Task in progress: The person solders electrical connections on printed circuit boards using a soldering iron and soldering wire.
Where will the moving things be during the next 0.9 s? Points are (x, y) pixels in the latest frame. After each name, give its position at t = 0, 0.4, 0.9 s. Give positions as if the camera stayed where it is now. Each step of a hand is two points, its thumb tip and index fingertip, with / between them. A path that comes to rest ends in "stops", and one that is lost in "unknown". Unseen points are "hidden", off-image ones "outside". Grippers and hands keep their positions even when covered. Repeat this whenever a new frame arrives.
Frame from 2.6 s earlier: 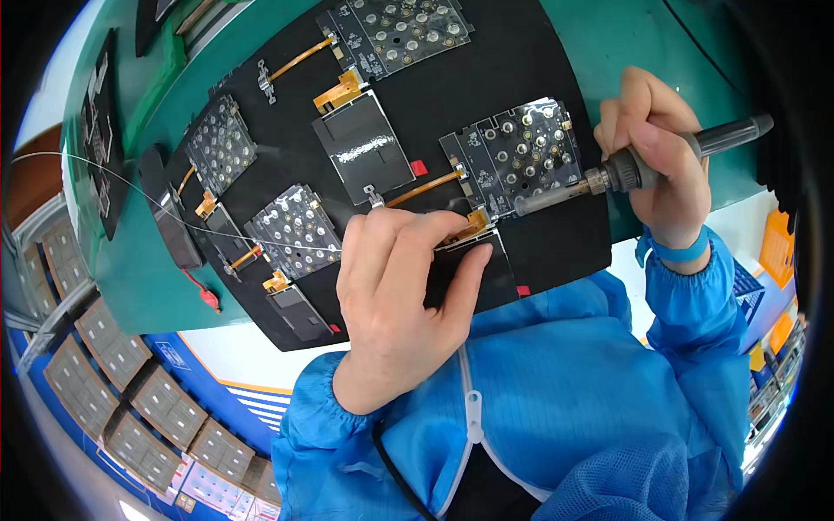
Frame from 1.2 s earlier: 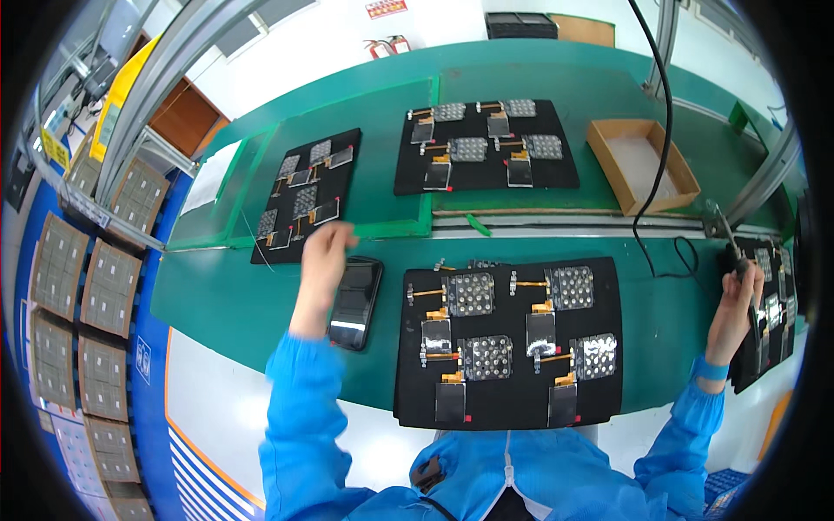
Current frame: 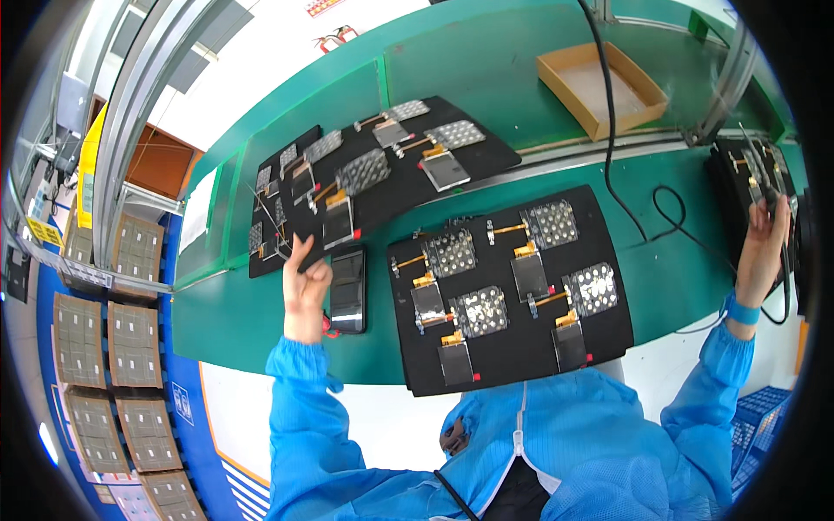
solder wire: (271, 221) (293, 254) (320, 290)
black foam tray of circuit boards: (378, 167) (403, 210) (493, 277)
small LCD with orange flex cable: (339, 221) (359, 270) (395, 360)
left hand: (311, 240)/(301, 229) (327, 285)/(328, 278) (359, 352)/(358, 327)

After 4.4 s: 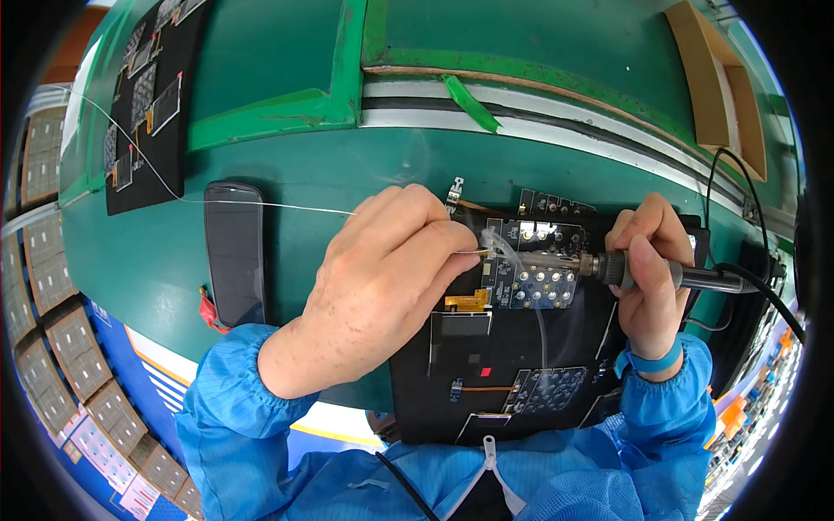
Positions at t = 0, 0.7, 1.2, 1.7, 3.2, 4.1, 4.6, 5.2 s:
soldering iron: (616, 268) (619, 266) (621, 268) (621, 267) (623, 271) (733, 251) (762, 263) (620, 308)
solder wire: (287, 206) (292, 206) (291, 205) (288, 205) hidden (272, 226) (209, 274) (243, 266)
right hand: (639, 246)/(635, 251) (646, 243)/(633, 247) (645, 246)/(635, 250) (648, 241)/(632, 240) (646, 245)/(636, 248) (760, 242)/(743, 240) (764, 248)/(759, 253) (647, 286)/(630, 292)

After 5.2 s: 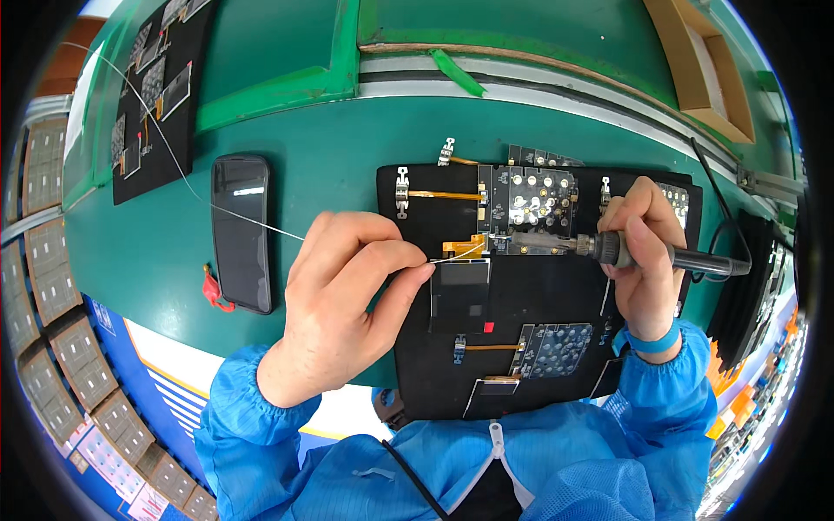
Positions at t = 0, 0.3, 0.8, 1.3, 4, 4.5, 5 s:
soldering iron: (615, 249) (607, 252) (606, 253) (605, 252) (617, 255) (743, 192) (727, 276)
solder wire: (248, 219) (252, 213) (272, 209) (280, 202) (302, 211) (269, 233) (244, 275)
left hand: (407, 267)/(409, 258) (414, 260)/(418, 251) (428, 255)/(431, 247) (441, 259)/(445, 253) (461, 272)/(461, 242) (416, 257)/(429, 222) (405, 322)/(401, 316)
right hand: (638, 221)/(624, 236) (628, 226)/(623, 239) (628, 230)/(622, 240) (629, 231)/(623, 239) (633, 230)/(627, 234) (763, 196)/(751, 193) (749, 268)/(732, 266)

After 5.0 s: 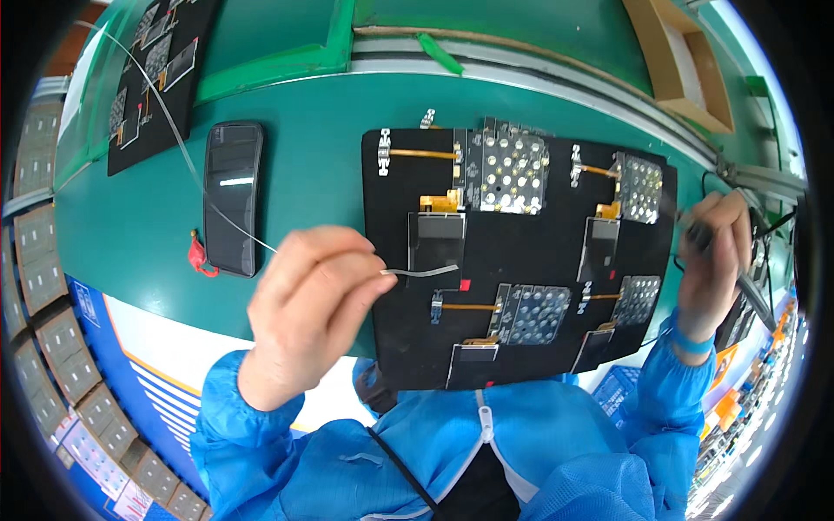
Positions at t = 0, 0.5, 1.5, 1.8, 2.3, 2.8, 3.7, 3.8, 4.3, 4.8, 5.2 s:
soldering iron: (701, 238) (598, 325) (589, 322) (590, 320) (592, 319) (593, 321) (736, 202) (716, 161) (626, 359) (580, 352) (580, 357)
solder wire: (228, 221) (287, 248) (312, 256) (318, 250) (329, 243) (336, 247) (256, 288) (272, 275) (302, 251) (299, 253) (312, 286)
small LCD with orange flex cable: (472, 365) (472, 365) (472, 365) (472, 365) (472, 365) (472, 365) (472, 365) (472, 365) (465, 363) (450, 370) (457, 376)
left hand: (379, 277)/(374, 266) (426, 323)/(431, 322) (449, 321)/(452, 318) (453, 318)/(457, 321) (466, 308)/(471, 299) (468, 310)/(474, 301) (401, 332)/(401, 337) (412, 336)/(415, 340) (455, 347)/(450, 331) (443, 341)/(444, 330) (439, 351)/(447, 340)
right hand: (724, 228)/(707, 230) (619, 314)/(605, 309) (607, 308)/(601, 308) (608, 307)/(601, 307) (612, 308)/(602, 303) (614, 311)/(602, 303) (729, 163)/(737, 166) (702, 135)/(714, 135) (654, 375)/(638, 340) (601, 342)/(592, 332) (601, 351)/(595, 340)

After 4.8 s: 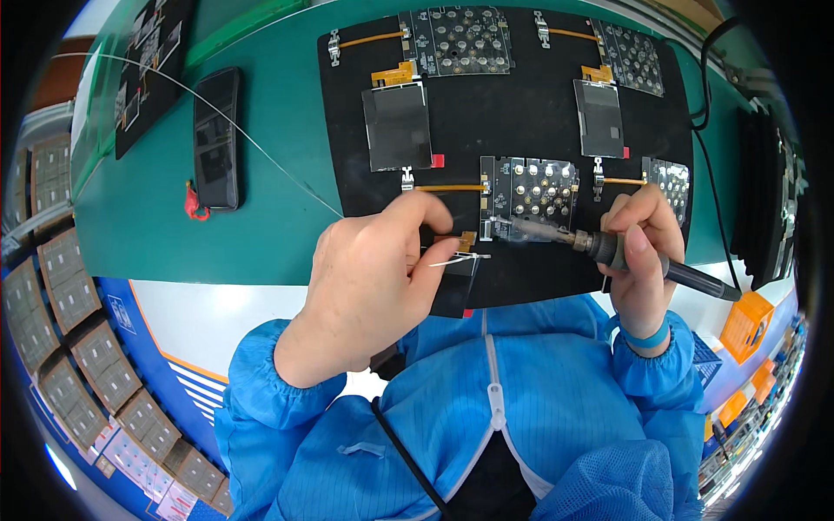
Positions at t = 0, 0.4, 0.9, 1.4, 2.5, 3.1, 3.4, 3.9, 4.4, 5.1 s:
solder wire: (267, 156) (267, 171) (279, 174) (288, 174) (277, 181) (277, 220) (282, 220) (285, 218) (290, 218) (282, 221)
small LCD with orange flex cable: (450, 285) (451, 280) (455, 282) (459, 283) (462, 287) stops
left hand: (439, 251)/(437, 234) (426, 252)/(431, 230) (443, 250)/(440, 243) (450, 249)/(450, 246) (443, 238)/(438, 239) (458, 233)/(453, 235) (457, 232)/(452, 234) (458, 231)/(451, 235) (458, 233)/(453, 235) (456, 229)/(447, 226)
right hand: (634, 227)/(622, 225) (635, 239)/(627, 234) (617, 247)/(619, 240) (618, 245)/(620, 241) (643, 238)/(631, 232) (629, 245)/(623, 237) stops

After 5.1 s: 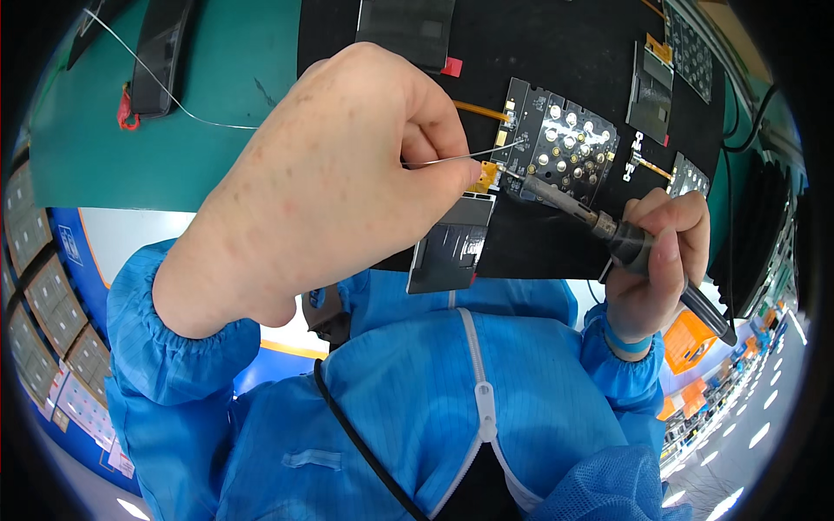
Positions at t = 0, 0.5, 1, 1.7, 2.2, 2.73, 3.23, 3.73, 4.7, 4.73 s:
soldering iron: (630, 250) (634, 249) (660, 250) hidden hidden (761, 249) hidden hidden (619, 250) (618, 251)
solder wire: (215, 124) (222, 123) (220, 123) (150, 61) (115, 152) (144, 168) (113, 159) (134, 153) (195, 140) (197, 140)
left hand: (449, 167)/(438, 162) (452, 169)/(441, 163) (450, 172)/(441, 173) (353, 120)/(384, 138) (377, 165)/(369, 137) (381, 188)/(377, 177) (341, 185)/(342, 179) (374, 204)/(373, 197) (408, 192)/(413, 187) (407, 193)/(413, 188)

